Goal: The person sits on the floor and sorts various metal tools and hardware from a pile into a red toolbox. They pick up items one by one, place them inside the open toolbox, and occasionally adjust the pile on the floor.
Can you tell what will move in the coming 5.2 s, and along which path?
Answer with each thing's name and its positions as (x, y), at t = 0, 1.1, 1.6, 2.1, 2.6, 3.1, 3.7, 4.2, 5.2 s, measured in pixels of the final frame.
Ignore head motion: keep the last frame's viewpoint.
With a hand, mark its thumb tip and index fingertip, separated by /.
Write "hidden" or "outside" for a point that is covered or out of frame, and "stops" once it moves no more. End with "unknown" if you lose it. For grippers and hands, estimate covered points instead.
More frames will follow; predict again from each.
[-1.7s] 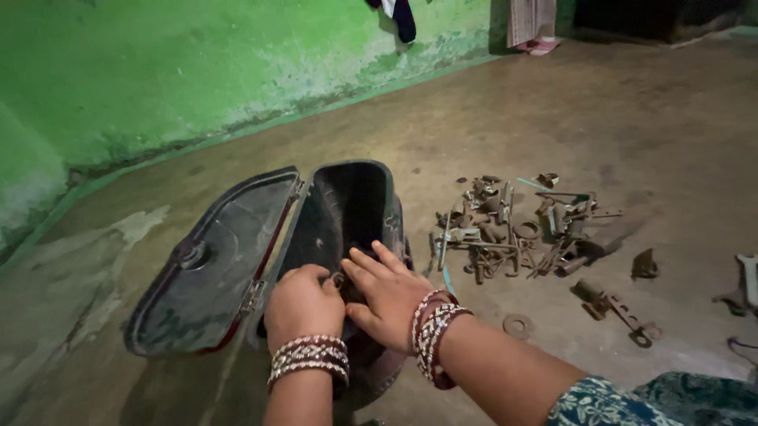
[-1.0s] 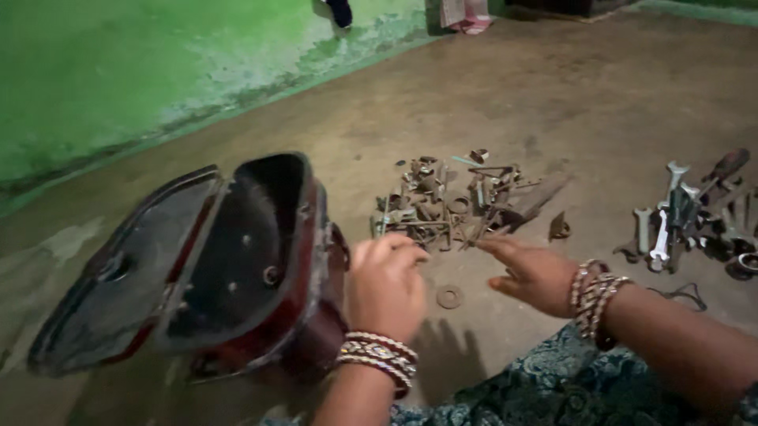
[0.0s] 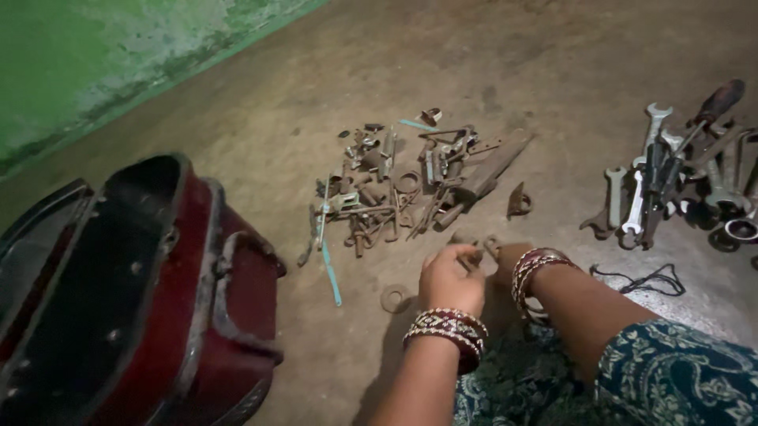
flat rusty bracket with ring end: (494, 250) (142, 318) hidden hidden hidden hidden hidden hidden hidden
short rusty metal cylinder: (462, 240) (462, 240) (462, 240) (462, 240) (462, 240) (462, 240) (462, 240) (458, 240) (109, 288)
left hand: (474, 270)/(470, 252) (124, 312)/(127, 297) (84, 309)/(77, 316) (96, 346)/(92, 335) (73, 356)/(79, 340) (300, 304)/(313, 291) (445, 262)/(452, 246) (450, 245)/(454, 228) (111, 299)/(101, 266)
right hand: (497, 281)/(500, 259) (197, 327)/(177, 306) (145, 319)/(111, 262) (164, 306)/(141, 262) (200, 335)/(197, 264) (447, 238)/(455, 209) (492, 250)/(489, 240) (470, 257)/(475, 251) (126, 328)/(97, 259)

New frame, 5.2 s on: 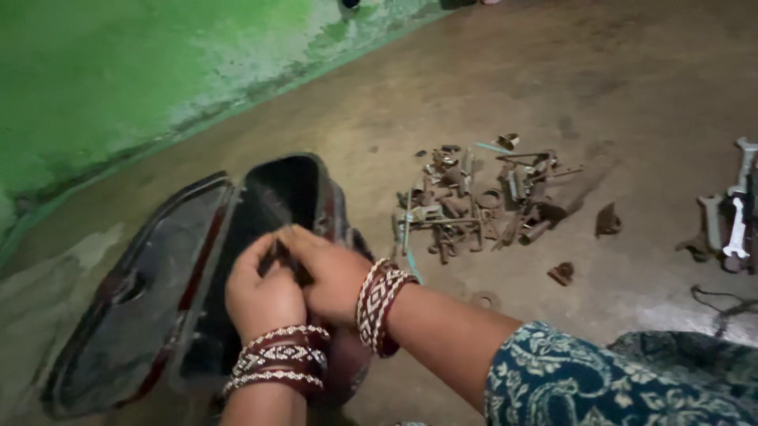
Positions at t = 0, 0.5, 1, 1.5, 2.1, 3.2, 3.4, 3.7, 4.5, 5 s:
small rusty metal clamp: (560, 273) (560, 273) (560, 273) (560, 273) (554, 283) (483, 220) (428, 216) (278, 246) hidden hidden
left hand: (281, 262)/(273, 235) (292, 271)/(285, 240) (356, 282)/(362, 256) (469, 296)/(477, 280) (541, 299)/(538, 283) (497, 243)/(479, 214) (438, 243)/(424, 210) (296, 274)/(279, 255) (253, 306)/(252, 302) (414, 298)/(417, 287)
right hand: (296, 285)/(278, 227) (292, 306)/(284, 244) (398, 296)/(376, 245) (582, 259)/(573, 248) (563, 275)/(567, 266) (504, 240)/(488, 208) (444, 243)/(426, 201) (312, 279)/(287, 225) (296, 333)/(260, 281) (528, 288)/(505, 266)

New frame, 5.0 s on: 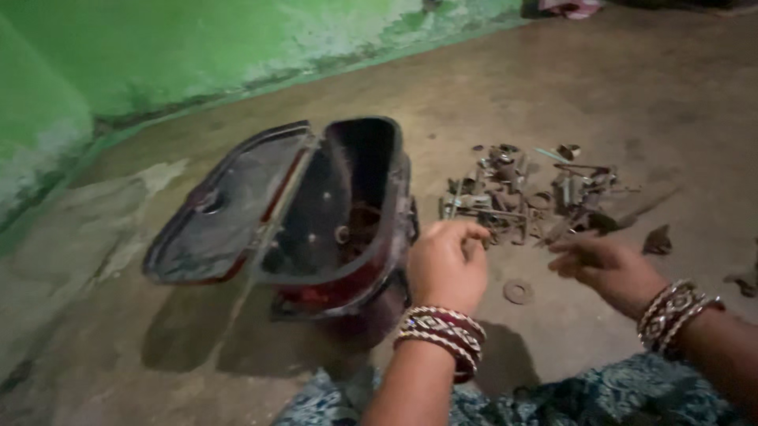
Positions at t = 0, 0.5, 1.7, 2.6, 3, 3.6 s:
flat rusty washer: (516, 291) (526, 297) (415, 183) hidden hidden hidden
left hand: (474, 243)/(479, 234) (517, 310)/(510, 284) (418, 210)/(416, 187) (342, 229)/(341, 223) (396, 222)/(403, 207) (608, 237)/(617, 230)
right hand: (567, 271)/(547, 249) (531, 305)/(535, 286) (439, 194)/(425, 183) (359, 245)/(346, 206) (452, 250)/(444, 202) (676, 210)/(667, 204)

